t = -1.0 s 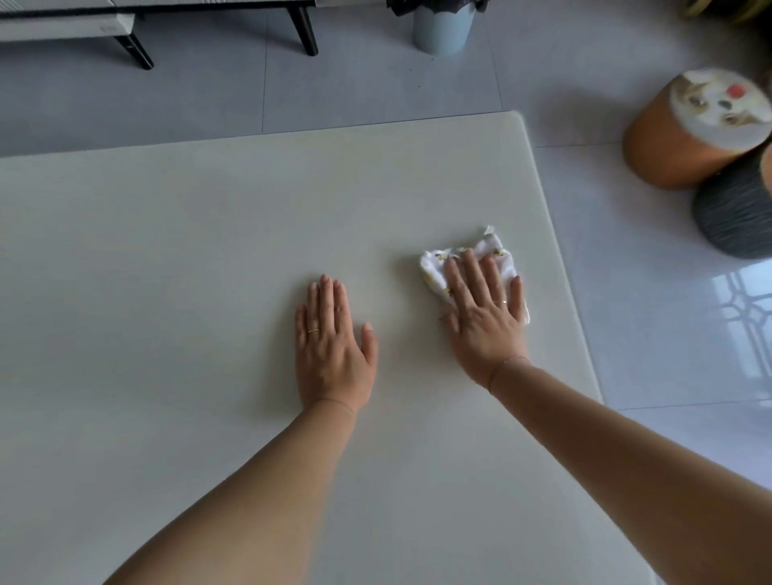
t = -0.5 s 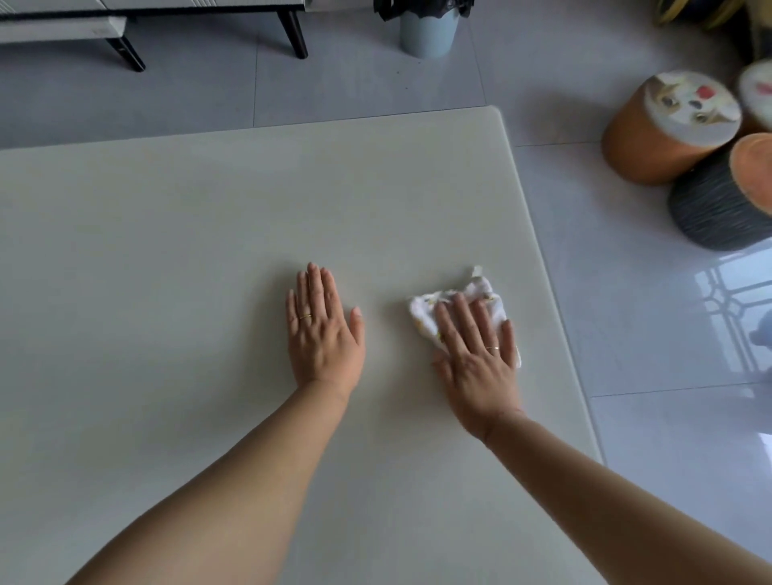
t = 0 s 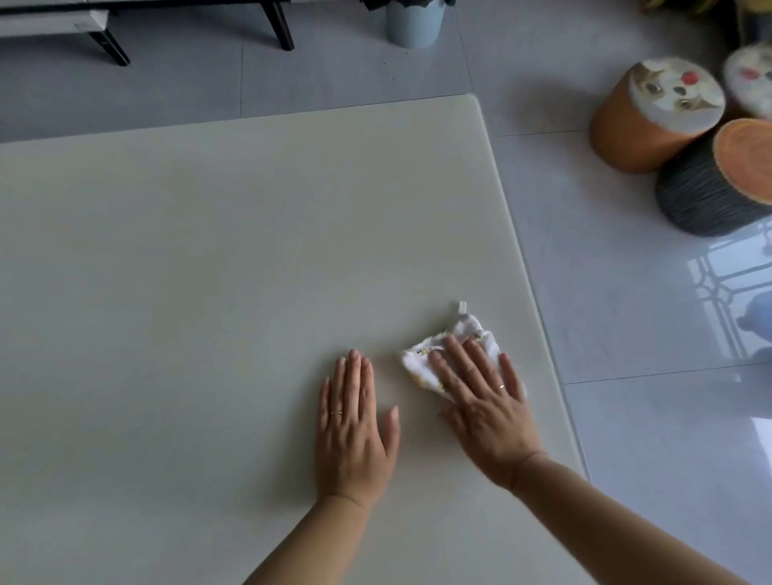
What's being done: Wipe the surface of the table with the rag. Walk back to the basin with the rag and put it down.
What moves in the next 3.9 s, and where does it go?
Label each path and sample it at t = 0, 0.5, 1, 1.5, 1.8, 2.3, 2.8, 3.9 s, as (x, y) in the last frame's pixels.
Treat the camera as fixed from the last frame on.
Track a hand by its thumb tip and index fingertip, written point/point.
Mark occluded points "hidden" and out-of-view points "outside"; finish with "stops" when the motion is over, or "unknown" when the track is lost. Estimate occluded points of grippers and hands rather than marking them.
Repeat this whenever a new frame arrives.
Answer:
white patterned rag: (454, 353) (467, 430) (523, 422) (541, 506) (501, 578) outside outside outside
left hand: (389, 405)/(360, 363) (386, 405)/(359, 362) (387, 409)/(360, 368) (426, 554)/(402, 494) (422, 559)/(401, 494) (427, 561)/(403, 495) (427, 557)/(402, 493) outside
right hand: (445, 401)/(438, 352) (452, 481)/(449, 435) (532, 412)/(554, 367) (539, 513)/(576, 455) outside/(518, 519) outside/(525, 583) outside outside

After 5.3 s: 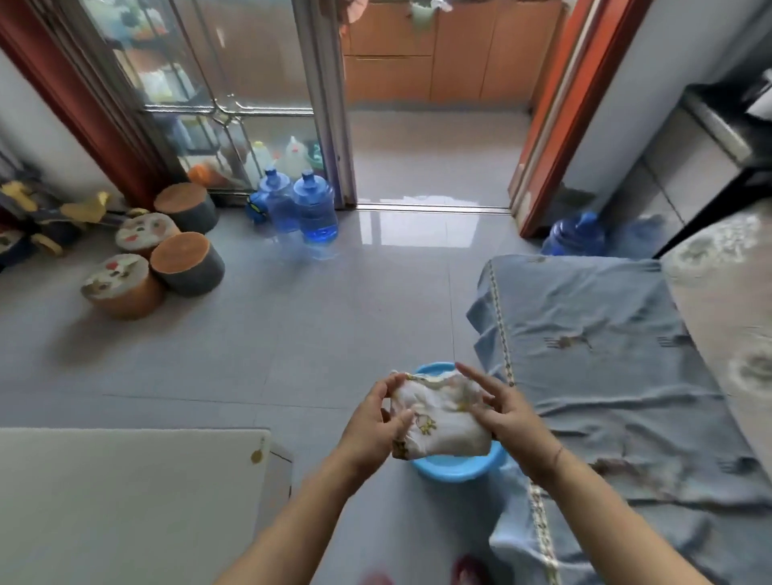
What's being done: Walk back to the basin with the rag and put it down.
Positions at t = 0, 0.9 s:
white patterned rag: (440, 415) (451, 473)
left hand: (411, 413)/(409, 378) (439, 482)/(437, 451)
right hand: (468, 407)/(453, 368) (465, 486)/(461, 455)

